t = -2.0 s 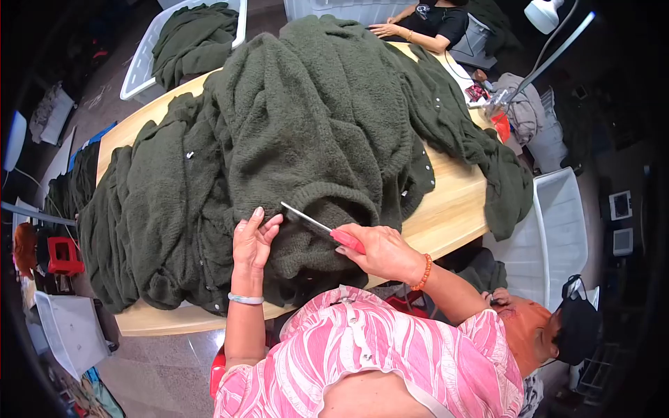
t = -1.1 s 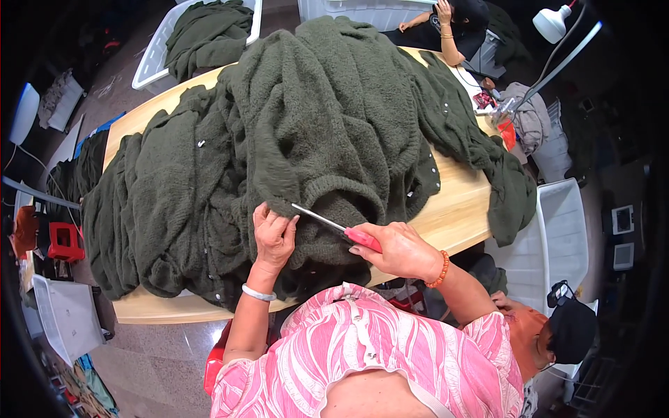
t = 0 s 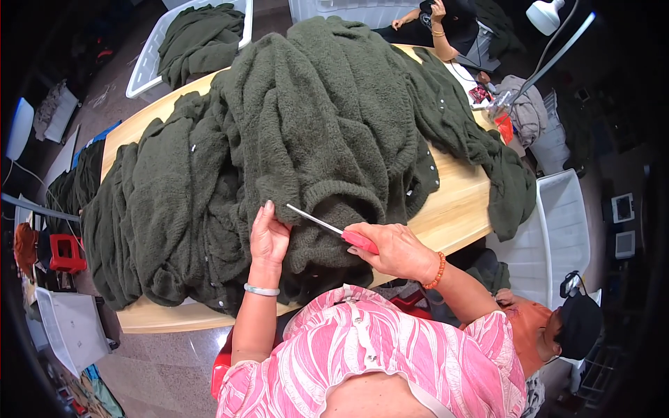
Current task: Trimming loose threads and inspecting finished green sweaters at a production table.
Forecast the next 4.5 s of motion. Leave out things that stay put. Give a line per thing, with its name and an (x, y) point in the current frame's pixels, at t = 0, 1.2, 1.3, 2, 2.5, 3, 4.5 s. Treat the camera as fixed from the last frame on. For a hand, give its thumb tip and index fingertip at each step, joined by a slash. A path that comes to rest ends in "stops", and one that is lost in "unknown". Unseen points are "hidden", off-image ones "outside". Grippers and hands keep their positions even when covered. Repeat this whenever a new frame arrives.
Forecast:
red-handled tool with metal shaft: (345, 235) (346, 255) (346, 264) (351, 306) hidden hidden (375, 162)
green knit sweater: (308, 155) (322, 151) (317, 150) (319, 187) (353, 273) (553, 184) (503, 178)
green knit sweater: hidden hidden hidden (372, 114) (372, 114) (372, 114) (322, 122)
left hand: (261, 199)/(271, 195) (291, 215)/(292, 206) (290, 218)/(292, 210) (309, 209)/(314, 193) (323, 370)/(354, 361) (502, 226)/(529, 221) (325, 138)/(331, 123)
right hand: (355, 252)/(353, 231) (361, 270)/(364, 258) (361, 283)/(361, 269) (358, 324)/(361, 314) (353, 282)/(353, 263) (569, 186)/(575, 176) (376, 181)/(381, 165)

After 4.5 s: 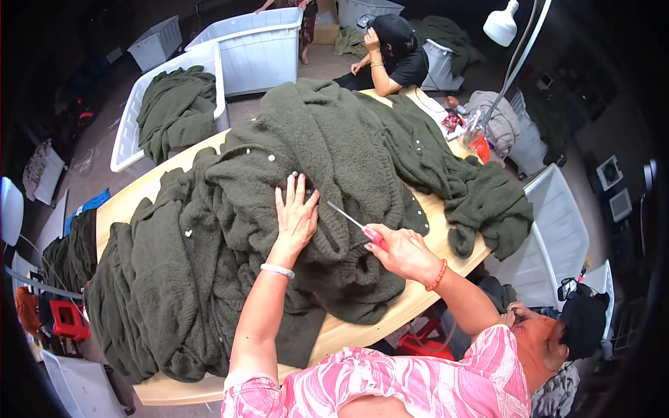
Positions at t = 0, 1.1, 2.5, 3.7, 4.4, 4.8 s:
red-handled tool with metal shaft: (366, 230) (327, 195) (403, 237) (390, 238) (367, 244) (372, 250)
green knit sweater: (308, 193) (306, 183) (316, 163) (274, 198) (262, 209) (260, 212)
left hand: (314, 208)/(317, 192) (265, 157)/(254, 144) (268, 269)/(267, 261) (307, 248)/(277, 220) (267, 254)/(264, 250) (307, 248)/(304, 243)
right hand: (370, 248)/(372, 231) (334, 211)/(334, 200) (403, 253)/(403, 238) (390, 255)/(392, 239) (370, 261)/(370, 243) (377, 266)/(377, 247)

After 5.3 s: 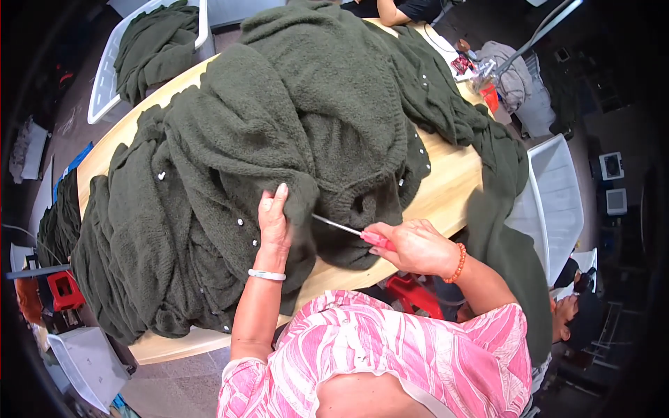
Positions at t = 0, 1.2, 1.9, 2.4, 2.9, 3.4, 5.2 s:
red-handled tool with metal shaft: (363, 235) (337, 222) (303, 243) (322, 229) (343, 259) (321, 271) (479, 194)
green knit sweater: (246, 152) (244, 162) (239, 165) (243, 163) (236, 165) (261, 173) (497, 152)
green knit sweater: (429, 86) (429, 86) (429, 86) (429, 86) (429, 86) (429, 86) (461, 73)
left hand: (285, 186)/(284, 178) (226, 202)/(228, 197) (229, 210)/(229, 209) (258, 210)/(255, 216) (272, 223)/(269, 233) (230, 234)/(229, 232) (430, 34)/(447, 30)
right hand: (378, 250)/(375, 232) (347, 243)/(341, 216) (319, 259)/(314, 237) (334, 252)/(331, 228) (355, 272)/(357, 255) (337, 285)/(343, 274) (473, 204)/(481, 194)

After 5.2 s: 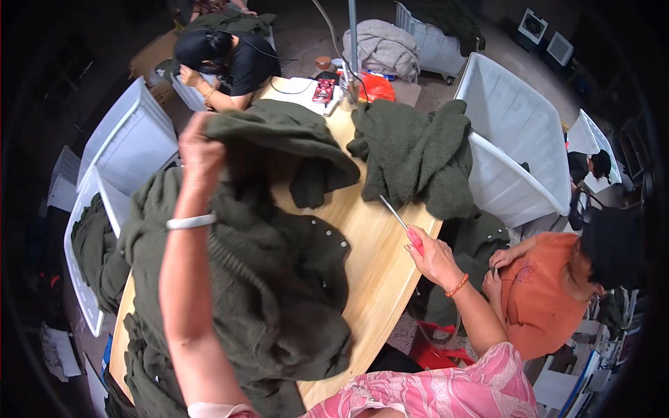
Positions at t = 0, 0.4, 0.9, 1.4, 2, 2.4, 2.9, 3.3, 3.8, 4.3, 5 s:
red-handled tool with metal shaft: (410, 232) (338, 278) (313, 318) (324, 302) (246, 310) (231, 274) (230, 316) (257, 299) (250, 307) (252, 323) (294, 361)
green knit sweater: (282, 141) (146, 299) (205, 297) (224, 274) (210, 285) (206, 276) (209, 289) (194, 298) (213, 276) (203, 283) (216, 315)
left hand: (218, 143)/(226, 121) (100, 406)/(81, 391) (197, 340)/(181, 322) (168, 267)/(171, 266) (220, 317)/(215, 305) (215, 325)/(209, 313) (216, 367)/(211, 354) (208, 347)/(182, 332) (200, 262)/(198, 258) (194, 287)/(197, 282) (327, 373)/(327, 368)
right hand: (409, 249)/(413, 229) (342, 299)/(341, 273) (322, 338)/(317, 314) (335, 324)/(330, 297) (266, 333)/(266, 314) (250, 298)/(256, 281) (252, 336)/(246, 315) (272, 319)/(264, 296) (269, 326)/(266, 304) (271, 345)/(262, 324) (312, 380)/(300, 359)

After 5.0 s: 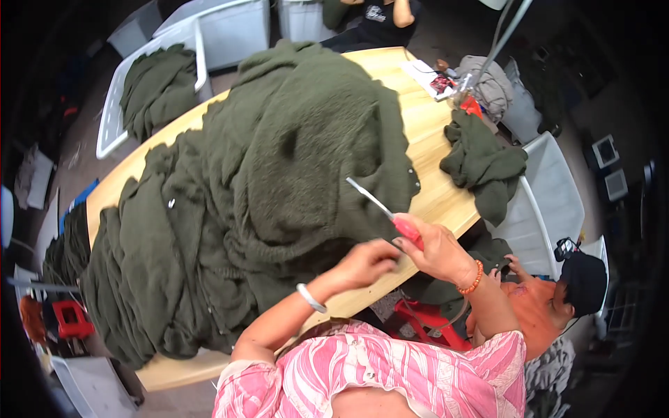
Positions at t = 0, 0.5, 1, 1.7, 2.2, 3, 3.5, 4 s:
red-handled tool with metal shaft: (395, 218) (363, 219) (400, 173) (382, 232) (384, 213) (386, 276) (407, 252) (382, 233)
green knit sweater: (319, 162) (314, 165) (337, 169) (342, 164) (340, 161) (339, 165) (341, 167) (333, 160)
left hand: (387, 259)/(387, 256) (248, 227)/(248, 230) (353, 250)/(355, 242) (337, 188)/(349, 153) (335, 193)/(345, 163) (339, 234)/(349, 220) (361, 175)/(362, 174) (347, 173)/(349, 169)
right hand: (400, 242)/(400, 219) (372, 241)/(370, 213) (403, 195)/(405, 176) (390, 249)/(391, 237) (388, 232)/(389, 222) (388, 293)/(391, 281) (405, 269)/(410, 254) (387, 253)/(390, 247)

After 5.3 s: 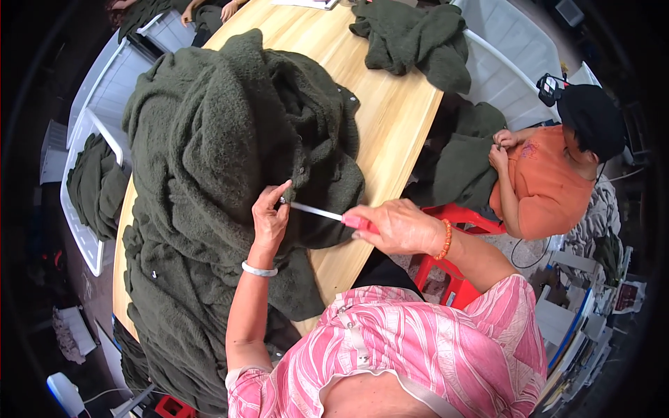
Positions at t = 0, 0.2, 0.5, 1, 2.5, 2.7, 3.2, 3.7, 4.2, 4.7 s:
red-handled tool with metal shaft: (345, 218) (343, 222) (357, 194) (350, 204) (340, 244) (319, 245) (373, 138) (409, 67) (371, 83) (316, 123)
green knit sweater: (251, 146) (250, 146) (255, 140) (251, 144) (259, 145) (266, 136) (431, 13) (385, 33) stops
green knit sweater: hidden hidden hidden hidden hidden hidden (232, 142) (232, 142) (209, 132) (220, 155)
left hand: (283, 202)/(288, 182) (286, 205)/(291, 184) (306, 177)/(291, 152) (287, 185)/(270, 176) (231, 226)/(219, 216) (273, 242)/(272, 235) (409, 73)/(400, 45) (270, 98)/(230, 72) (174, 171)/(172, 161) (300, 219)/(265, 206)
right hand: (360, 238)/(352, 220) (359, 231)/(352, 214) (367, 213)/(365, 195) (363, 222)/(358, 202) (355, 253)/(352, 242) (329, 247)/(323, 235) (432, 16)/outside (415, 76)/(418, 71) (379, 99)/(372, 81) (334, 138)/(322, 119)

